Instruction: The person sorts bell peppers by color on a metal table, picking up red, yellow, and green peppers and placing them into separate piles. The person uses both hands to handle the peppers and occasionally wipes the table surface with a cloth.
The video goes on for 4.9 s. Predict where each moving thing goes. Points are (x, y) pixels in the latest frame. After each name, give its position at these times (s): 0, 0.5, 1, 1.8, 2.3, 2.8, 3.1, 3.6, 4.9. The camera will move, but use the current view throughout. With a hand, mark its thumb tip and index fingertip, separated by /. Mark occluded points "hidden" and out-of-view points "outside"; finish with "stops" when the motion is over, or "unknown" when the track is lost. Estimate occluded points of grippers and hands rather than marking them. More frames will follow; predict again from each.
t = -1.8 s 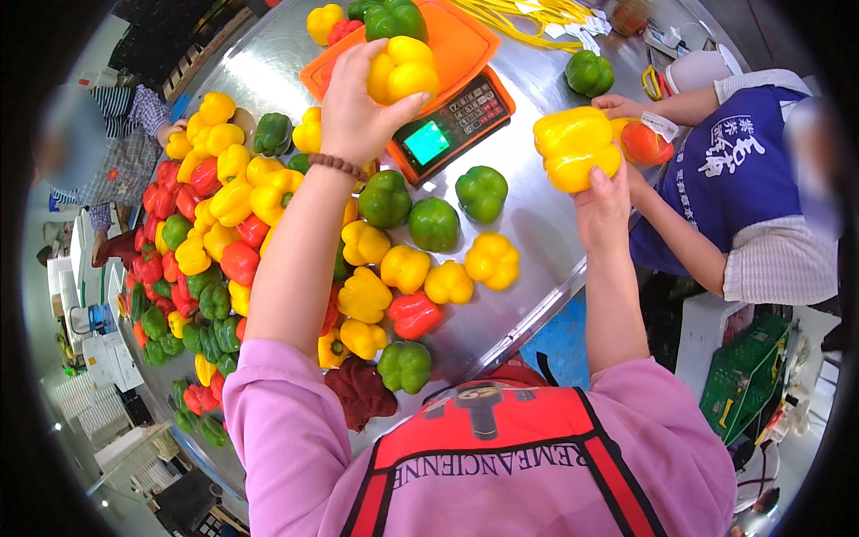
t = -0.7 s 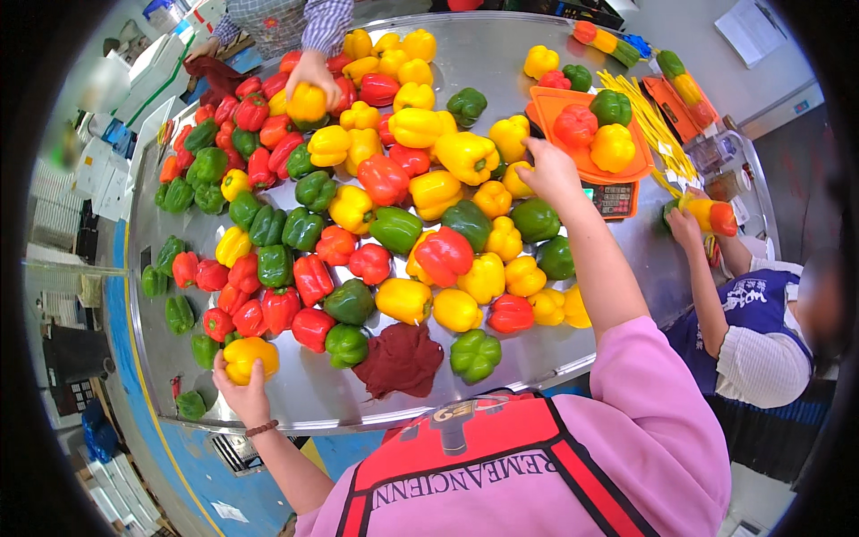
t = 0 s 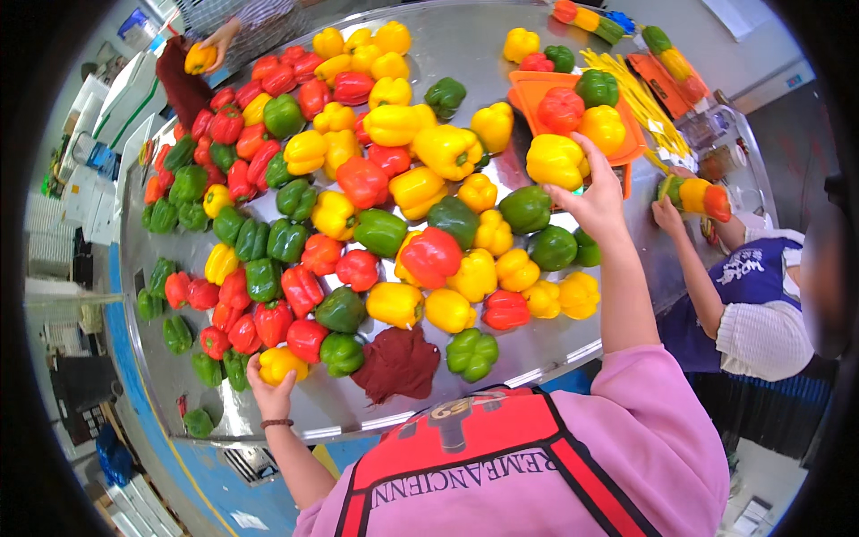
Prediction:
yellow bell pepper: (601, 129) (601, 129) (598, 124) (424, 354) (405, 349) (303, 331) (311, 328) (323, 336) (342, 335)
small yellow bell pepper: (557, 161) (637, 133) (635, 134) (628, 137) (628, 137) (628, 137) (628, 137) (628, 137) hidden
yellow bell pepper: (493, 232) (493, 232) (493, 232) (493, 232) (487, 227) (593, 170) (505, 221) (496, 229) (496, 229)
yellow bell pepper: (472, 274) (472, 274) (472, 274) (472, 274) (472, 274) (472, 274) (472, 274) (475, 271) (593, 135)
left hand: (290, 373)/(259, 355) (290, 373)/(259, 351) (286, 373)/(252, 349) (431, 381)/(405, 315) (403, 373)/(381, 311) (271, 346)/(305, 308) (277, 342)/(313, 307) (286, 346)/(326, 314) (304, 340)/(348, 312)
right hand: (552, 186)/(575, 137) (629, 138)/(654, 125) (595, 132)/(619, 103) (495, 276)/(496, 233) (492, 242)/(486, 201) (573, 184)/(604, 148) (507, 244)/(505, 204) (473, 294)/(482, 242) (586, 142)/(600, 107)

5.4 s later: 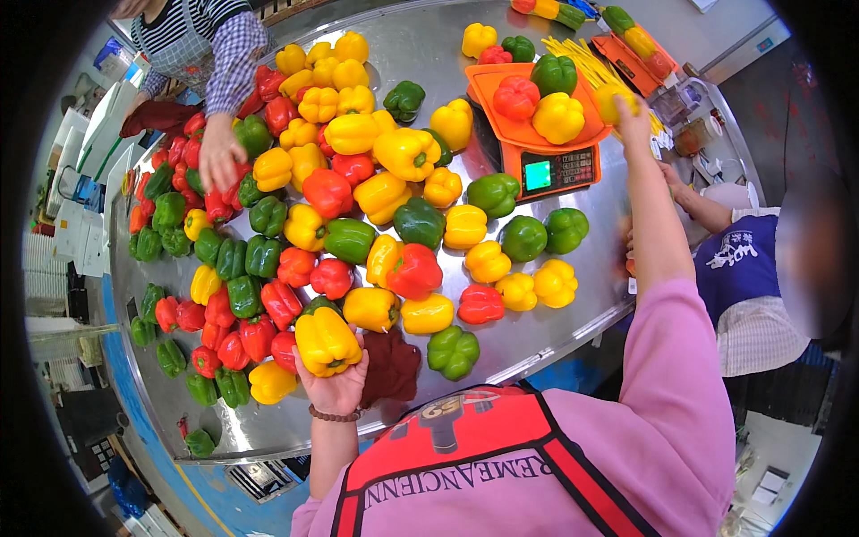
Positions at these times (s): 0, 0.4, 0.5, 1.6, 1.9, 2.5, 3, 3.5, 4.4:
yellow bell pepper: (326, 341) (329, 339) (328, 341) (414, 378) (375, 383) (364, 374) (360, 359) (354, 357) (350, 353)
small yellow bell pepper: (616, 102) (658, 88) (653, 92) (601, 108) (586, 113) (586, 113) (586, 113) (586, 113) (641, 86)
yellow bell pepper: (558, 118) (558, 118) (558, 118) (566, 117) (467, 282) (402, 354) stops
yellow bell pepper: (350, 133) (350, 133) (350, 133) (350, 133) (350, 133) (350, 133) (348, 129) (519, 102) (556, 118)
left hand: (290, 348)/(328, 320) (292, 346)/(329, 318) (292, 347)/(328, 319) (425, 395)/(398, 354) (394, 397)/(355, 373) (374, 383)/(338, 367) (371, 376)/(342, 344) (368, 374)/(333, 340) (361, 372)/(327, 339)
right hand: (617, 96)/(632, 95) (663, 90)/(679, 90) (658, 93)/(672, 93) (566, 125)/(593, 101) (483, 306)/(485, 252) (400, 314)/(382, 290) (356, 147)/(343, 109) (503, 119)/(546, 88) (625, 83)/(657, 87)

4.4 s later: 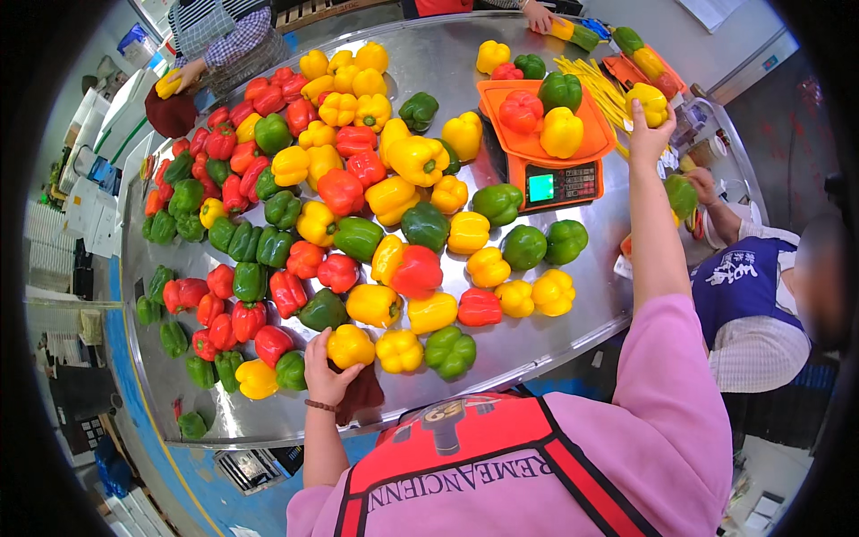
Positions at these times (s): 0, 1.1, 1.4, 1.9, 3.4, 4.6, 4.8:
yellow bell pepper: (350, 346) (354, 346) (351, 347) (353, 346) (334, 337) stops
small yellow bell pepper: (647, 105) (600, 123) (598, 128) hidden (594, 134) hidden hidden
yellow bell pepper: (561, 133) (561, 133) (561, 133) (564, 128) (376, 345) (392, 351) (391, 352)
left hand: (360, 366)/(330, 330) (364, 367)/(334, 330) (364, 368)/(335, 330) (363, 368)/(333, 330) (395, 369)/(350, 327) (406, 375)/(359, 332) (405, 374)/(359, 333)
right hand: (632, 101)/(663, 106) (591, 125)/(614, 117) (592, 131)/(610, 119) (557, 134)/(582, 106) (590, 129)/(607, 122) (352, 127)/(359, 98) (351, 118)/(359, 90)

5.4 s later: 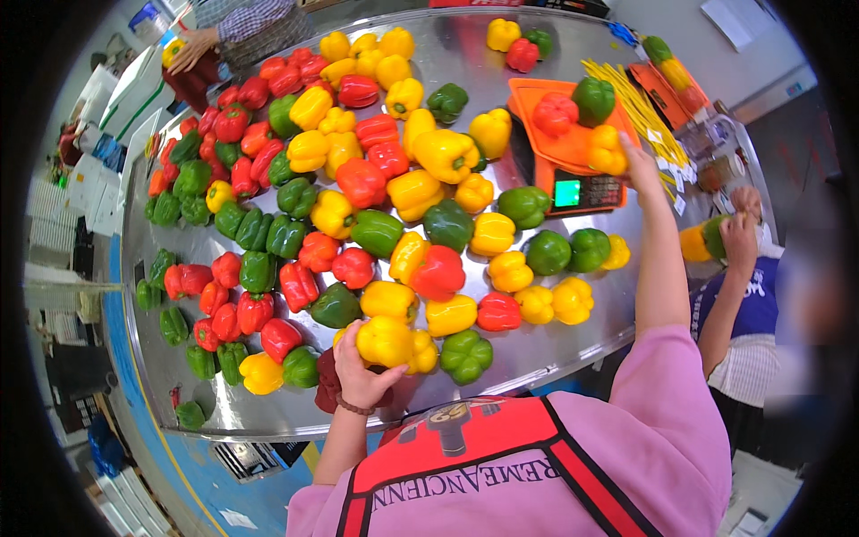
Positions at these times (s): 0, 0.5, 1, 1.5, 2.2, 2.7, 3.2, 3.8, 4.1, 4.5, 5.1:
yellow bell pepper: (384, 341) (376, 331) (377, 329) (391, 330) (407, 343) (393, 341) (377, 331) (389, 328) (395, 332) (392, 335) (387, 332)
yellow bell pepper: (607, 150) (591, 137) (591, 137) (607, 132) (418, 211) stops
yellow bell pepper: (307, 150) (307, 150) (307, 150) (307, 150) (309, 151) (393, 172) (502, 283) (490, 233) (480, 201) (475, 198) (492, 202)
right hand: (622, 132)/(613, 149) (622, 218)/(621, 224) (616, 226)/(620, 225) (590, 135)/(615, 117) (323, 162)/(301, 133) (390, 219)/(393, 138) (496, 317)/(504, 251) (505, 216)/(497, 212) (488, 184)/(494, 178) (489, 178)/(486, 171) (477, 253)/(478, 249)

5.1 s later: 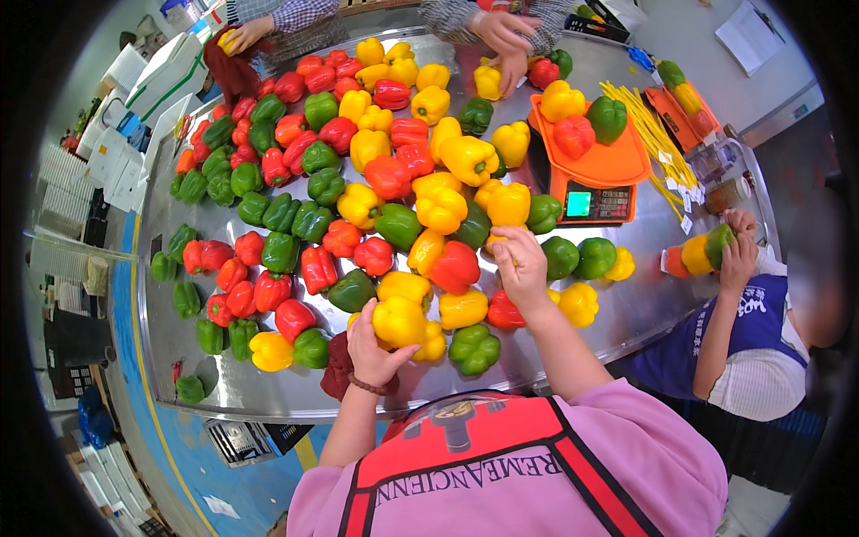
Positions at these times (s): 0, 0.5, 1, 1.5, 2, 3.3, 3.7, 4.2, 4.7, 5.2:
yellow bell pepper: (431, 342) (431, 342) (431, 342) (431, 342) (412, 359) hidden hidden (425, 352) stops
yellow bell pepper: (399, 322) (395, 318) (361, 319) (376, 366) (462, 301) (441, 321) (402, 358) (334, 377) (311, 390) (320, 395)
dark red cloth: (341, 367) (341, 367) (341, 367) (341, 367) (341, 367) (341, 367) (341, 367) (358, 355) (347, 375) (362, 393)
left hand: (418, 347)/(373, 301) (411, 343)/(368, 296) (377, 339)/(329, 296) (398, 385)/(349, 348) (426, 371)/(398, 341) (402, 326)/(437, 305) (377, 385)/(385, 327) (356, 385)/(312, 376) (324, 393)/(294, 389) (322, 410)/(310, 380)
right hand: (493, 249)/(494, 245) (494, 303)/(486, 296) (488, 313)/(490, 296) (434, 359)/(420, 320) (483, 305)/(474, 281) (439, 353)/(451, 281) (427, 340)/(412, 303) (375, 395)/(370, 386) (361, 372)/(354, 366) (360, 375)/(346, 368)

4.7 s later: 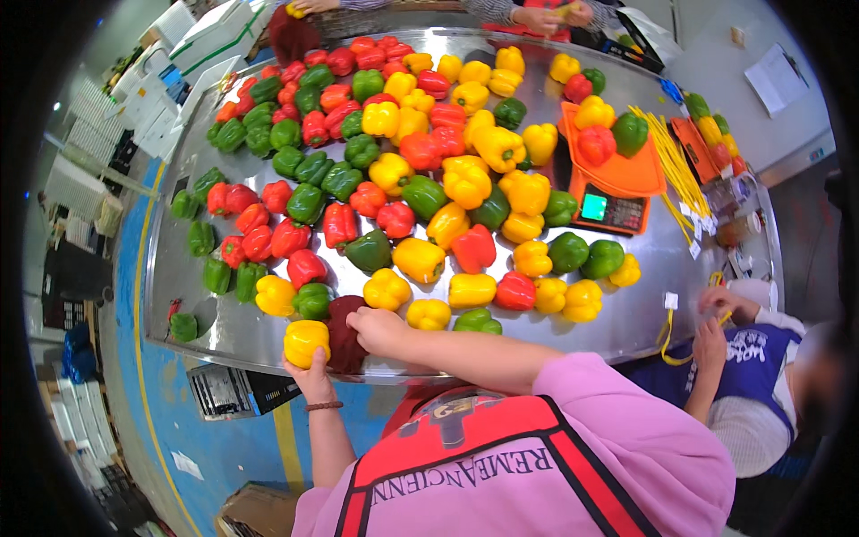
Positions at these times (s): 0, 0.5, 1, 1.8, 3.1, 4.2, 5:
yellow bell pepper: (306, 344) (316, 346) (360, 327) stops
yellow bell pepper: (582, 299) (582, 299) (582, 299) (607, 298) (624, 164) stops
yellow bell pepper: (595, 114) (595, 114) (595, 114) (595, 114) (595, 114) (453, 259) (591, 107)
dark red cloth: (346, 333) (358, 353) (389, 341) stops
left hand: (319, 348)/(289, 341) (314, 360)/(308, 331) (378, 346)/(338, 312) (373, 342)/(331, 306) (375, 346)/(331, 310) stops
right hand: (360, 333)/(355, 326) (359, 334)/(347, 324) (580, 309)/(604, 281) (545, 311)/(558, 278) (612, 134)/(633, 120) (468, 299)/(457, 235) (586, 110)/(609, 91)

